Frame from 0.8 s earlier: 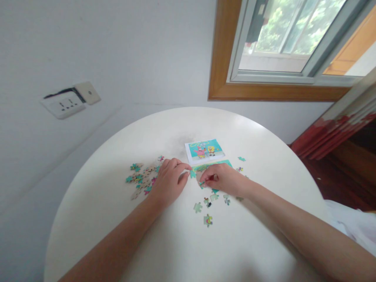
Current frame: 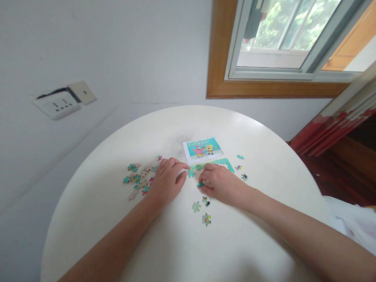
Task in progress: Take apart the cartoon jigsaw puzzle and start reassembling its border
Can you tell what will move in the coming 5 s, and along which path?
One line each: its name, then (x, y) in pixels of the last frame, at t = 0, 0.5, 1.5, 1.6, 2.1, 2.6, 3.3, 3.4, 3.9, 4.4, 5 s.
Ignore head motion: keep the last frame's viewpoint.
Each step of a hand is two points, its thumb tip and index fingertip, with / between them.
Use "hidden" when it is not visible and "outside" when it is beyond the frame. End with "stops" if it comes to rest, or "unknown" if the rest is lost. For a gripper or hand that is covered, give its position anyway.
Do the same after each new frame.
teal jigsaw piece: (201, 185) (200, 185) (238, 150) stops
teal jigsaw edge piece: (240, 157) (240, 157) (240, 157) (240, 157) (240, 157) (202, 171) (192, 177) (192, 178) stops
right hand: (202, 188)/(201, 185) (206, 184)/(201, 184) (243, 147)/(240, 148) (244, 154)/(243, 155) (246, 159)/(242, 159) (207, 172)/(202, 171) (192, 181)/(195, 177) (195, 182)/(194, 177) (198, 181)/(193, 177) (198, 182)/(192, 176) (201, 183)/(194, 183)

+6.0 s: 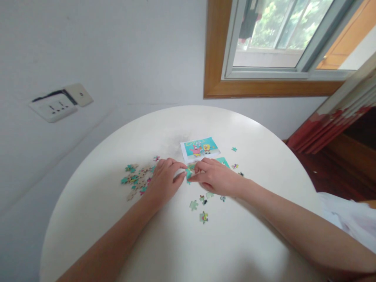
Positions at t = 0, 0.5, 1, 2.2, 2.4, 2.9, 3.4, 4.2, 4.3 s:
teal jigsaw edge piece: (211, 187) (211, 187) (210, 187) (204, 183) (207, 185) (210, 188) (210, 188) (207, 186) (207, 186)
right hand: (200, 180)/(190, 182) (204, 175)/(192, 177) (216, 184)/(209, 190) (207, 186)/(208, 185) (211, 189)/(211, 189) (235, 161)/(226, 163) (243, 165)/(236, 168) (210, 187)/(208, 183) (208, 189)/(211, 182)

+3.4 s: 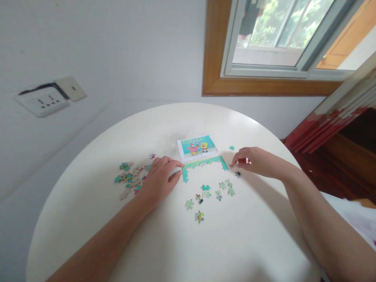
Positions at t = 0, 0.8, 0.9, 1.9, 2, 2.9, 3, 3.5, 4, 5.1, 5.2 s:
teal jigsaw edge piece: (206, 188) (203, 186) (203, 185) (202, 187) (201, 188) (209, 191) (209, 191) (212, 184) (227, 172) stops
right hand: (240, 165)/(233, 168) (206, 187)/(205, 183) (204, 189)/(207, 181) (205, 191)/(198, 187) (206, 190)/(196, 185) (214, 192)/(207, 194) (214, 191)/(208, 193) (217, 182)/(210, 183) (231, 171)/(231, 169) (235, 170)/(231, 172) (236, 168)/(233, 171)

